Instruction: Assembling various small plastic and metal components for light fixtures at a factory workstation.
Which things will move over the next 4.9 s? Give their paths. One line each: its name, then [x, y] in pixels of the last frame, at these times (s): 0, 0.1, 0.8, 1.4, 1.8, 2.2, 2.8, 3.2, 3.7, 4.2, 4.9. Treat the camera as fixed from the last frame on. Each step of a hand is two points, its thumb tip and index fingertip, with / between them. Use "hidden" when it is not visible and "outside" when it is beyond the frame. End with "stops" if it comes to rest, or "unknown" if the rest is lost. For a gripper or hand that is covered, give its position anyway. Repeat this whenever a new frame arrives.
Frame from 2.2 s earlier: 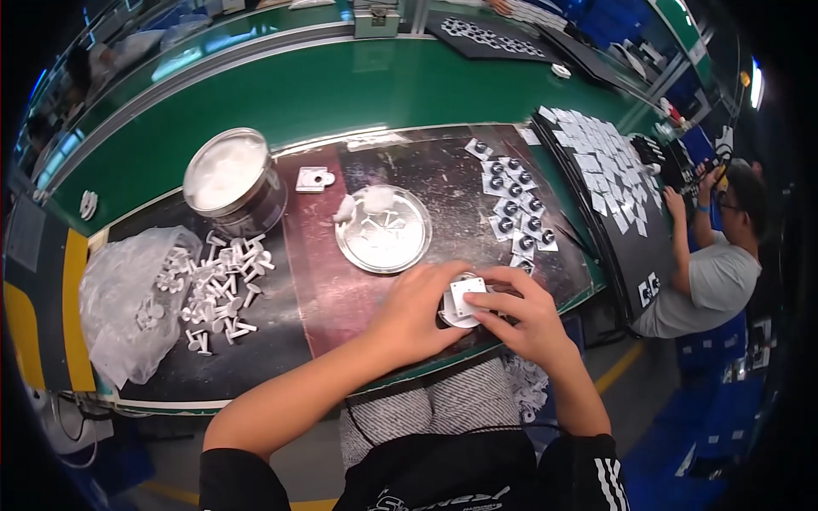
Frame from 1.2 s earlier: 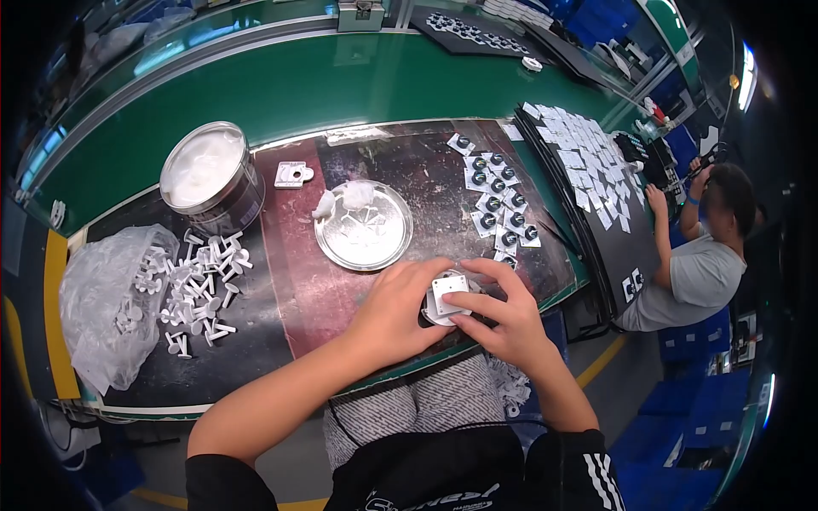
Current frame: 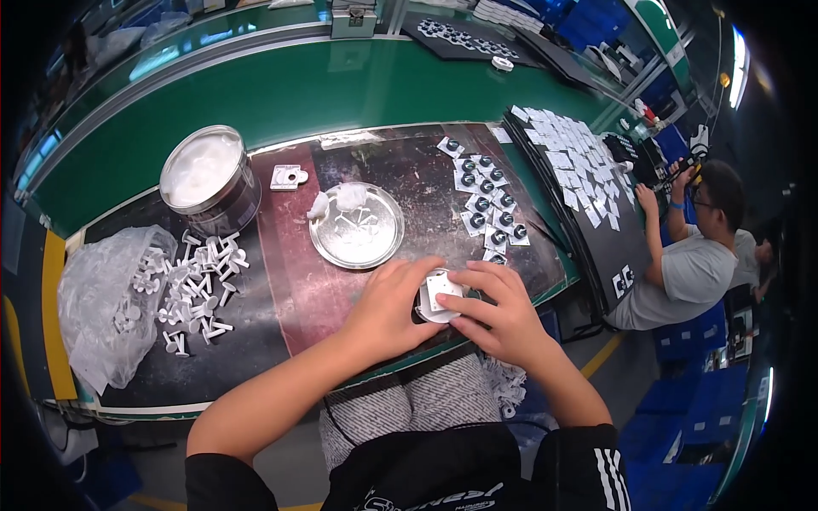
round white plastic housing: [437, 301] [440, 301] [437, 302] [439, 301] [438, 301] [443, 302] [453, 305] [482, 286] [468, 292] [451, 299] [452, 302]
white plastic flat-headed pin: hidden hidden hidden hidden hidden hidden hidden hidden [324, 235] [400, 201] [365, 188]
right hand: [460, 318]/[446, 300] [459, 318]/[450, 294] [452, 312]/[448, 291] [459, 310]/[450, 292] [455, 313]/[448, 295] [465, 319]/[456, 297] [346, 258]/[335, 244] [265, 260]/[258, 255] [340, 241]/[336, 234] [406, 206]/[407, 197] [374, 192]/[372, 185]

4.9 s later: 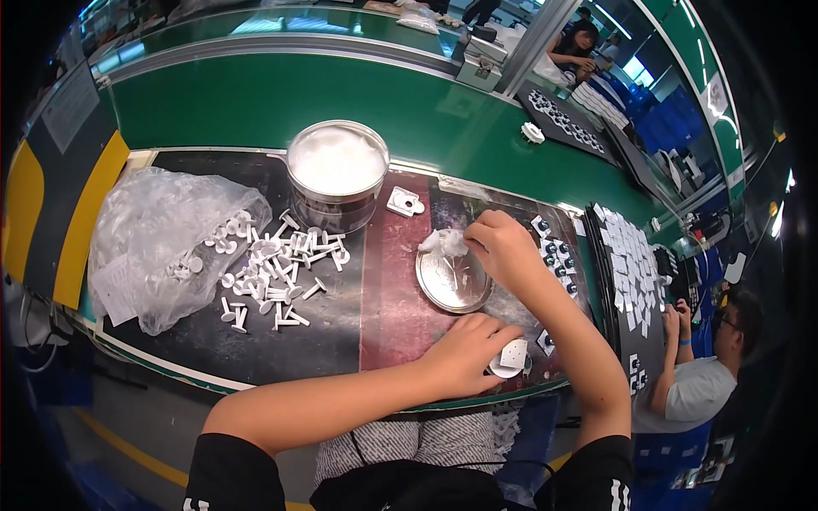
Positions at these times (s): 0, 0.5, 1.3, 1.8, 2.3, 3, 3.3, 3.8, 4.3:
white plastic flat-headed pin: [464, 238] [495, 249] [529, 316] [525, 319] [520, 322] [520, 321] [522, 324] [519, 338] [515, 331]
right hand: [471, 245]/[471, 238] [490, 262]/[489, 252] [524, 325]/[533, 306] [527, 319]/[527, 313] [522, 321]/[524, 316] [522, 321]/[523, 316] [522, 326]/[523, 318] [523, 345]/[522, 335] [526, 359]/[527, 324]

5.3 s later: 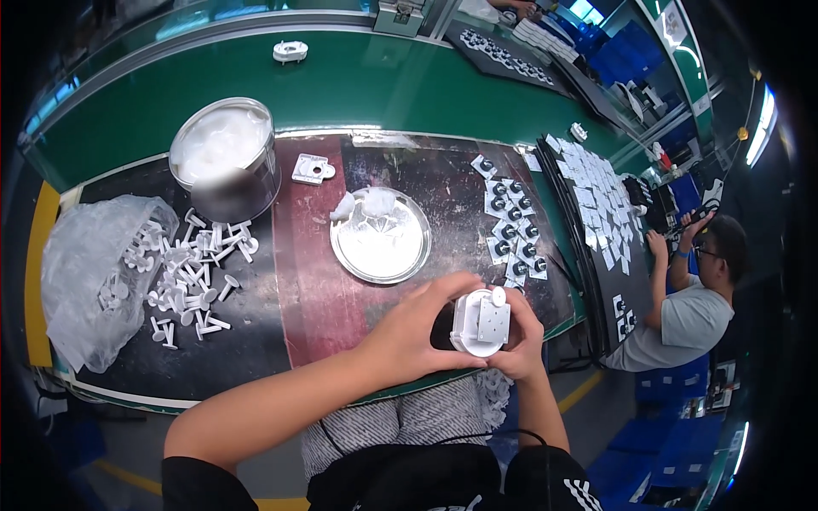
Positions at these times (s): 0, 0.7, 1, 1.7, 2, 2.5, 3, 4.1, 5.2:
round white plastic housing: [481, 324] [458, 292] [457, 295] [468, 181] [383, 111] [333, 85] [248, 83] stops
square white plate with black lens: [491, 322] [459, 291] [456, 300] [474, 173] [393, 105] [349, 84] hidden [241, 84] [241, 84]
white plastic flat-headed pin: [498, 296] [463, 264] [460, 271] [475, 155] [408, 103] [366, 83] hidden hidden hidden
round white plastic housing: [290, 52] [290, 52] [290, 52] [290, 52] [290, 52] [290, 52] [290, 52] [468, 315] [455, 322]
left hand: [474, 364]/[473, 278] [477, 331]/[450, 242] [480, 333]/[445, 238] [484, 343]/[473, 277] [485, 339]/[476, 285] [492, 346]/[484, 326] [478, 356]/[469, 354] [481, 350]/[477, 253] [439, 346]/[447, 286]
right hand: [472, 358]/[488, 289] [464, 326]/[472, 254] [452, 319]/[463, 252] [489, 222]/[452, 163] [394, 144]/[401, 113] [367, 108]/[386, 71] [226, 77]/[215, 59] [508, 284]/[466, 286] [611, 330]/[623, 324]

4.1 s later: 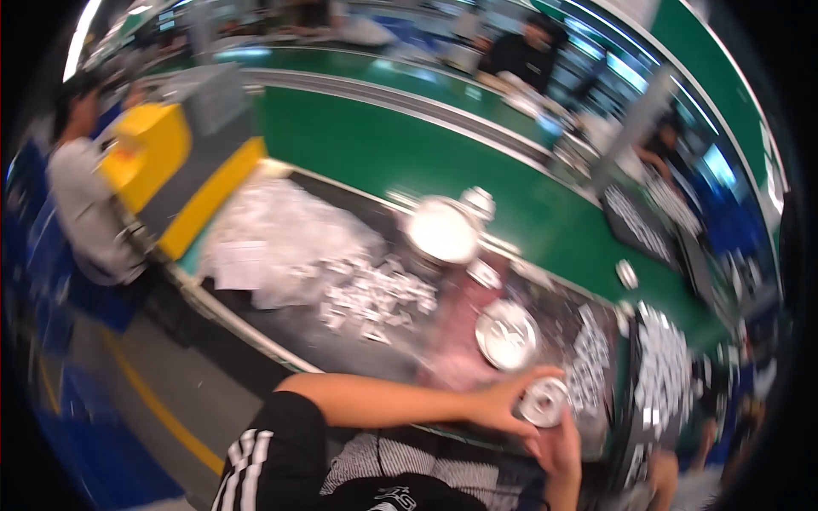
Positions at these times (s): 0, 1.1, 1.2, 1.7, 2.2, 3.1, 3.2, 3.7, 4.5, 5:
round white plastic housing: [543, 402] [500, 401] [502, 403] [513, 407] [521, 410] [540, 395] [540, 395] [524, 416] stops
square white plate with black lens: hidden [628, 479] [627, 477] [578, 419] [572, 408] [546, 422] [548, 425] [551, 412] [533, 412] [531, 413]
left hand: [533, 436]/[561, 374] [504, 427]/[532, 389] [505, 427]/[532, 389] [510, 428]/[534, 389] [511, 430]/[538, 388] [521, 417]/[536, 412] [524, 422]/[541, 407] [512, 437]/[539, 396] [509, 431]/[540, 388] [508, 431]/[540, 390]
right hand: [570, 403]/[543, 394] [623, 477]/[635, 477] [622, 476]/[632, 475] [566, 431]/[583, 414] [567, 410]/[568, 400] [539, 436]/[546, 420] [542, 437]/[550, 421] [540, 425]/[551, 408] [519, 430]/[526, 414] [518, 429]/[524, 416]

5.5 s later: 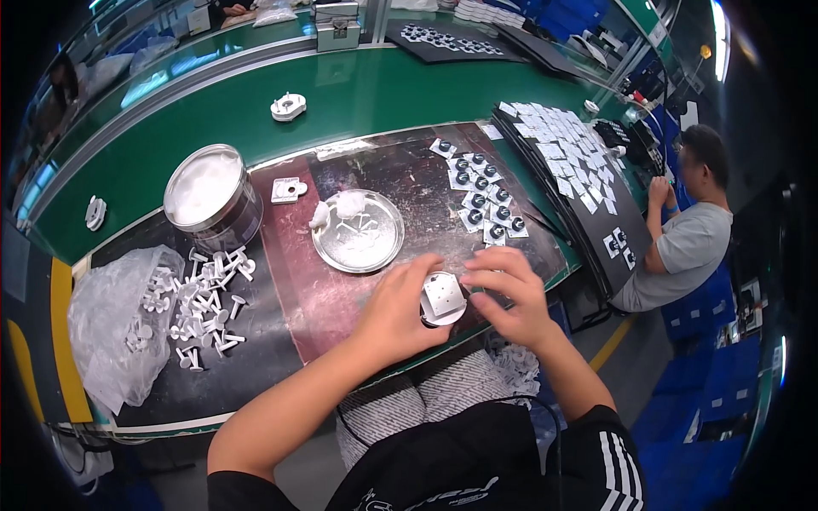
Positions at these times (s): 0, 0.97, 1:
round white plastic housing: [442, 300] [463, 311] [462, 307]
left hand: [443, 326]/[437, 258] [468, 320]/[463, 281] [469, 323]/[466, 283]
right hand: [470, 304]/[462, 283] [323, 316]/[302, 307] [305, 317]/[285, 308]

